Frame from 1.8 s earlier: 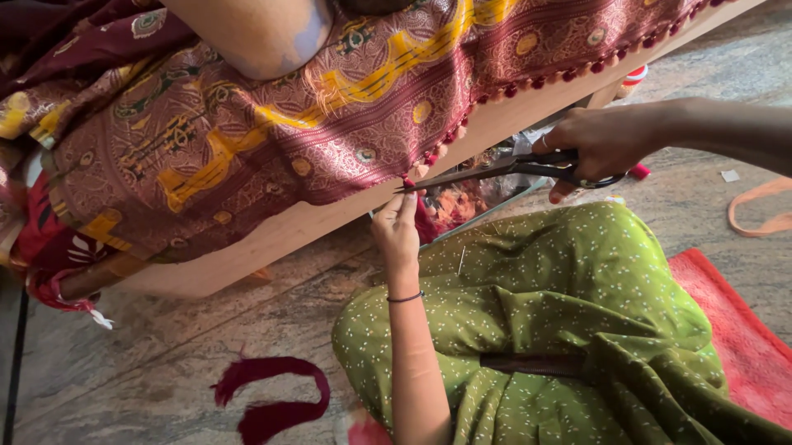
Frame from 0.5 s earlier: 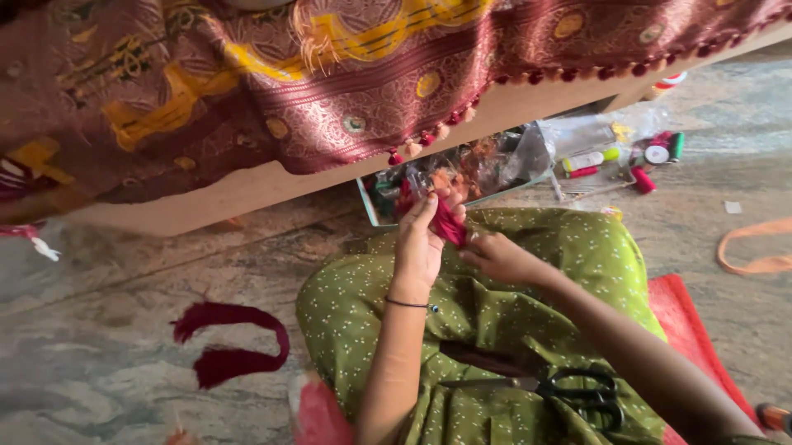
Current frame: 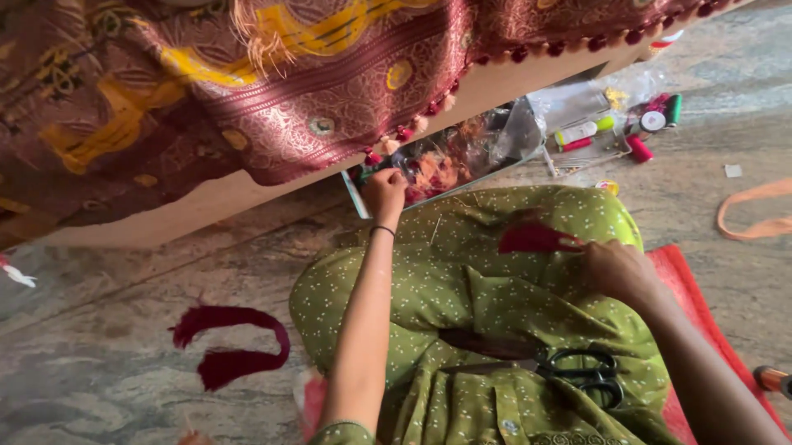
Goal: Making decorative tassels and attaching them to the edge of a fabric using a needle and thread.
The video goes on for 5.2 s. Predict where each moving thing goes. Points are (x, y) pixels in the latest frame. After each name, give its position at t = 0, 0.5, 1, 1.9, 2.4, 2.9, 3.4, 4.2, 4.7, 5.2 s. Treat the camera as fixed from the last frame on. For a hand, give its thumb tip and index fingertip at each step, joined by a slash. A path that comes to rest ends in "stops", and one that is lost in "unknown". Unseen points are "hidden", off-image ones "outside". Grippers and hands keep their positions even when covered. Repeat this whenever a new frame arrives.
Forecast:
short maroon thread bundle: (532, 237) (535, 236) (516, 233) (538, 225) stops
maroon and gold patterned saree: (295, 84) (295, 84) (275, 65) (284, 67) (284, 69) (274, 67) (275, 69) (290, 67) (294, 72) (300, 75)
left hand: (405, 175)/(400, 170) (373, 178)/(369, 164) (356, 141)/(360, 141) (347, 144)/(352, 143) (376, 143)/(381, 138) (300, 152)/(359, 109) (303, 157)/(354, 136) (366, 148)/(369, 140) (367, 152)/(369, 148) (324, 161)/(352, 149)
right hand: (587, 265)/(590, 266) (563, 240)/(571, 226) (485, 209)/(490, 190) (416, 135)/(419, 126) (489, 58)/(468, 69) (552, 17)/(536, 28) (469, 89)/(455, 96) (391, 128)/(393, 115) (392, 143)/(390, 137) (460, 262)/(458, 261)

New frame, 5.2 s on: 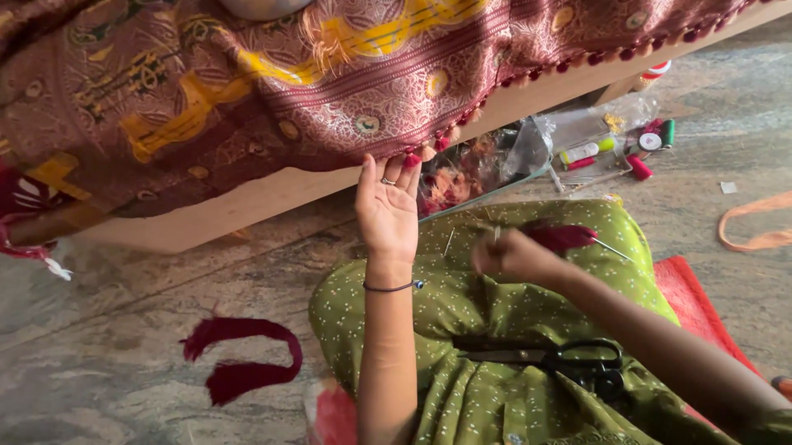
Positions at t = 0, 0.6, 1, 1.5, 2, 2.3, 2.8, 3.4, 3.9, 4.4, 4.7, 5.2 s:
black-handled scissors: (542, 357) (545, 339) (539, 316) (583, 286) (596, 285) (597, 306) stops
short maroon thread bundle: (559, 237) (559, 237) (559, 237) (559, 237) (559, 237) (559, 237) (559, 237) (559, 237) (559, 237) (559, 237) (559, 237) (460, 250)
thin metal crochet hook: (611, 248) (611, 248) (611, 248) (611, 248) (611, 248) (611, 248) (611, 248) (611, 248) (611, 248) (611, 248) (586, 228) (446, 284)
long peach thread bundle: (725, 227) (725, 227) (725, 227) (725, 227) (725, 227) (725, 227) (755, 185) (784, 171) (777, 160) (486, 200) (365, 237) (363, 243)
maroon and gold patterned saree: (339, 87) (330, 62) stops
left hand: (362, 161)/(388, 150) (421, 203)/(425, 176) (427, 301)/(432, 289) (490, 329)/(481, 319) (475, 325)/(476, 329) (441, 261)/(438, 262) (437, 244)/(434, 245) (498, 213)/(496, 203) (614, 240)/(606, 245) (410, 202)/(418, 211) (315, 240)/(327, 248) (332, 236)/(335, 240)
right hand: (481, 266)/(479, 264) (523, 355)/(519, 341) (545, 333)/(532, 312) (580, 311)/(578, 288) (578, 302)/(588, 292) (701, 231)/(699, 227) (699, 229)/(711, 225) (734, 193)/(731, 193) (790, 169)/(779, 170) (633, 226)/(630, 218) (596, 240)/(602, 241) (449, 292)/(445, 289)

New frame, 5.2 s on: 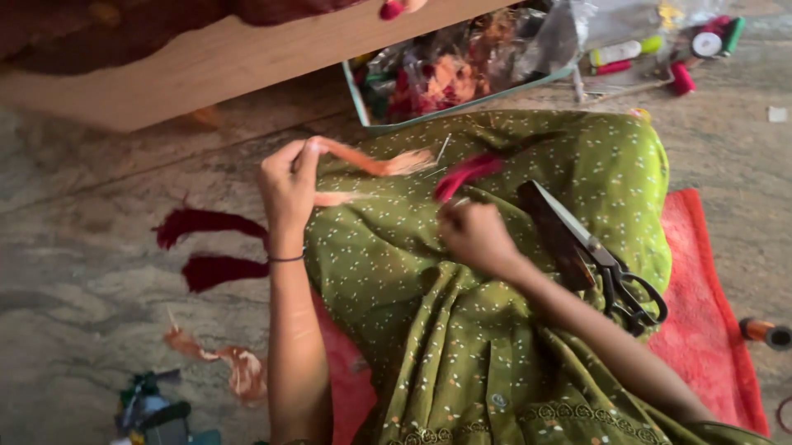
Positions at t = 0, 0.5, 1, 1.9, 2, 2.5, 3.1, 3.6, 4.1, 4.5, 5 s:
black-handled scissors: (601, 257) (601, 257) (601, 257) (601, 257) (601, 257) (599, 231) (553, 325) (576, 306) stops
short maroon thread bundle: (465, 176) (427, 191) stops
thin metal crochet hook: (443, 213) (413, 243) stops
long peach thread bundle: (346, 153) (398, 166) (388, 152) (514, 152) (516, 162) (518, 153) (518, 160) (522, 155) (554, 139) (570, 148) (561, 148)
dark brown comb: (554, 236) (554, 236) (554, 236) (554, 236) (554, 236) (554, 236) (554, 236) (490, 242) (681, 128) hidden hidden
left hand: (313, 141)/(319, 147) (376, 155)/(382, 163) (300, 141)/(311, 156) (382, 180)/(389, 189) (410, 168)/(414, 179) (422, 135)/(429, 152) (421, 154)/(426, 170) (419, 153)/(425, 165) (458, 164)/(469, 175) (491, 173)/(499, 186) (482, 180)/(488, 193)
right hand: (445, 221)/(442, 217) (406, 178)/(403, 147) (490, 172)/(482, 180) (688, 118)/(686, 121) (707, 145)/(719, 116) (600, 256)/(604, 236) (540, 304)/(543, 303) (508, 249)/(507, 231) (692, 147)/(699, 144) (605, 194)/(629, 171) (646, 155)/(651, 143)

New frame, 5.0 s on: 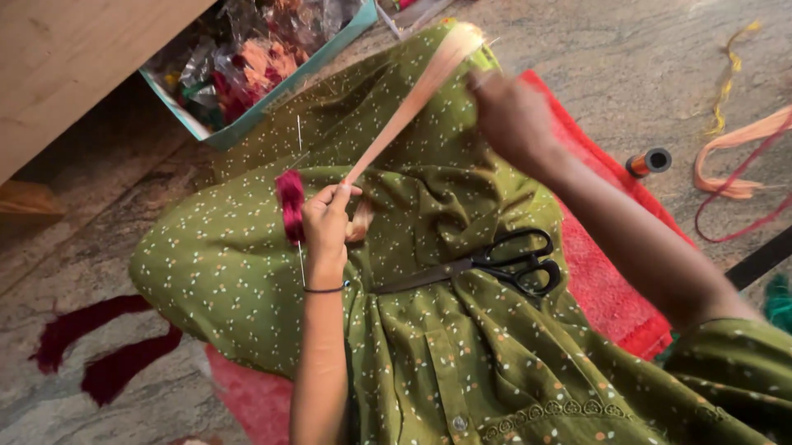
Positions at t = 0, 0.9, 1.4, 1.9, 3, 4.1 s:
long peach thread bundle: (398, 121) (396, 133) (398, 134) (419, 152) (337, 219) (309, 260)
dark brown comb: hidden (517, 19) (552, 148) (569, 167) stops
left hand: (343, 185)/(357, 194) (335, 225)/(342, 229) (340, 220)/(348, 224) (376, 206)/(393, 208) (204, 296)/(223, 296) (410, 206)/(380, 169)
right hand: (474, 95)/(473, 82) (533, 48)/(540, 51) (552, 151)/(562, 145) (395, 222)/(373, 201) (461, 152)/(455, 148) (416, 182)/(410, 180)

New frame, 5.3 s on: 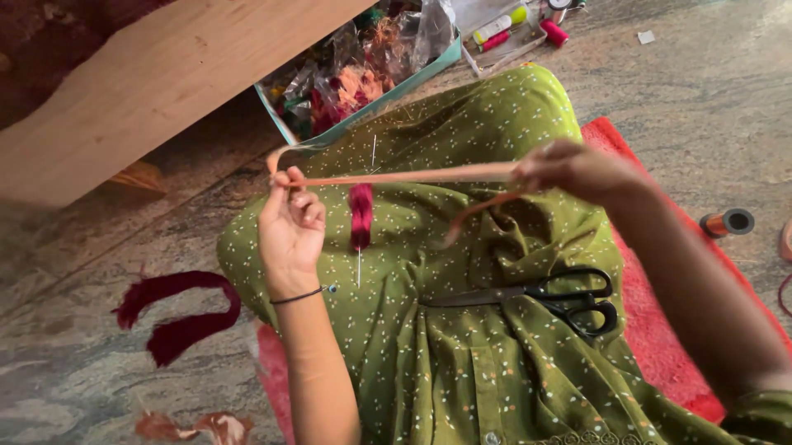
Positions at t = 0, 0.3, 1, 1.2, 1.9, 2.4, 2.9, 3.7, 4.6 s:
long peach thread bundle: (402, 177) (466, 148) (446, 164) (446, 167) (451, 172) (445, 157) (436, 167) (435, 179) (427, 172)
dark brown comb: (608, 212) (608, 212) (606, 168) (605, 154) (596, 83) (550, 92) (628, 59) (579, 103) (608, 94)
left hand: (276, 182)/(280, 182) (318, 211)/(322, 195) (326, 225)/(340, 233) (327, 227)/(341, 234) (339, 227)/(346, 231) (334, 227)/(340, 230) (319, 227)/(321, 229) (313, 240)/(312, 237) (299, 242)/(299, 244)
right hand: (528, 172)/(518, 178) (611, 74)/(611, 59) (596, 170)/(607, 179) (580, 152)/(581, 140) (587, 129)/(593, 120) (565, 113)/(560, 95) (613, 86)/(612, 87) (589, 114)/(589, 107) (602, 118)/(603, 108)

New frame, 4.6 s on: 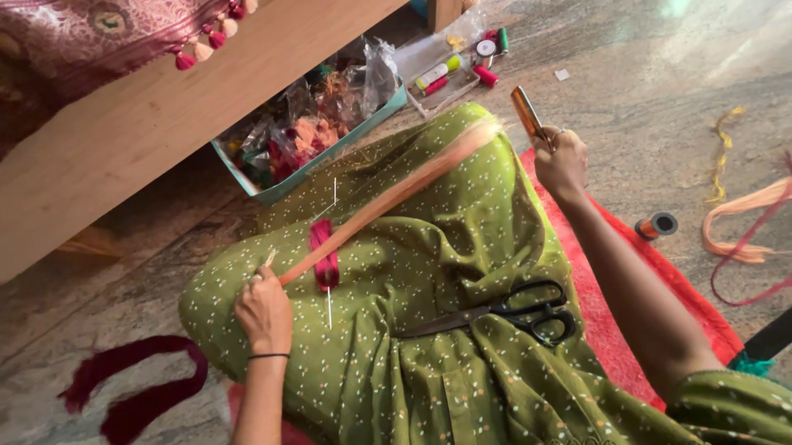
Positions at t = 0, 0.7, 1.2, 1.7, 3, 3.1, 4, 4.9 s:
long peach thread bundle: (386, 200) (384, 205) (361, 208) (340, 209) (285, 238) (278, 250) (327, 271) (342, 259)
dark brown comb: (530, 117) (550, 216) (528, 228) stops
left hand: (265, 278)/(265, 280) (263, 275)/(266, 280) (211, 225)/(217, 222) (214, 223)/(227, 222) (101, 255)/(120, 249) (88, 289)/(105, 284) (150, 367)/(155, 374) (289, 298)/(271, 293)
right hand: (534, 139)/(534, 130) (553, 223)/(560, 226) (409, 192)/(407, 185) (288, 225)/(278, 217) (376, 212)/(372, 213) (392, 206)/(392, 211) (431, 196)/(428, 197) (450, 199)/(446, 191)

